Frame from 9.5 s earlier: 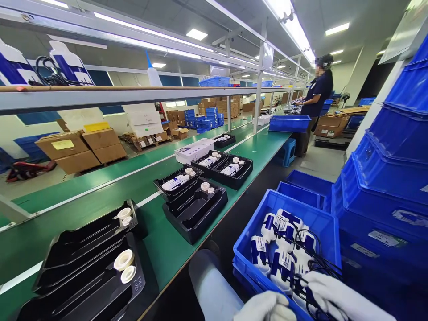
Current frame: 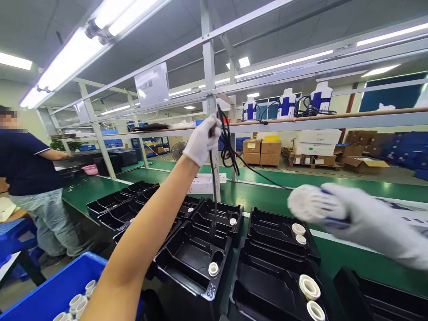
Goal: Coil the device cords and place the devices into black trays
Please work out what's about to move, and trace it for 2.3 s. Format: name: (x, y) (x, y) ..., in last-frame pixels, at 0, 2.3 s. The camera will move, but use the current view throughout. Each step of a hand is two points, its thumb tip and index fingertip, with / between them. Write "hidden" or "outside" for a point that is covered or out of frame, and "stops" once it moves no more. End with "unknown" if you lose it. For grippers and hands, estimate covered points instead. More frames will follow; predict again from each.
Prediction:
white and blue corded device: (317, 207) (269, 232)
left hand: (214, 118)/(218, 127) (264, 209)/(267, 209)

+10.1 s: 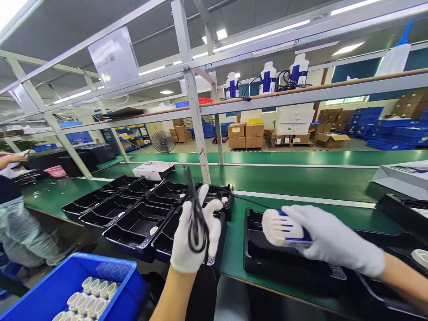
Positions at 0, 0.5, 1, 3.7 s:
white and blue corded device: (288, 228) (266, 237) (275, 243) (252, 170)
black plastic tray: (291, 256) (291, 256) (291, 256) (257, 175)
left hand: (190, 203)/(208, 190) (242, 165)/(259, 177) (247, 127)/(260, 149) (279, 247)/(272, 239)
right hand: (294, 244)/(275, 214) (268, 248)/(260, 224) (261, 181)/(257, 180) (256, 182)/(258, 179)

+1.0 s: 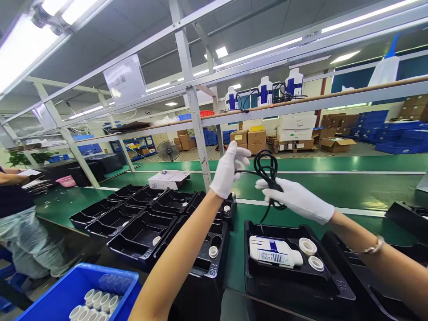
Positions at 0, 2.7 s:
white and blue corded device: (274, 252) (254, 177)
black plastic tray: (291, 266) (259, 183)
left hand: (242, 139)/(256, 159) (283, 257)/(276, 249)

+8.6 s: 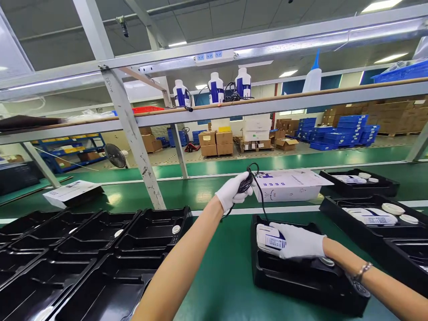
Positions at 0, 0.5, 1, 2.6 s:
white and blue corded device: (278, 241) (280, 247) stops
black plastic tray: (302, 267) (302, 267) (302, 267) (291, 237)
right hand: (280, 257)/(268, 232) (270, 199)/(268, 189) (283, 181)/(280, 186) unknown

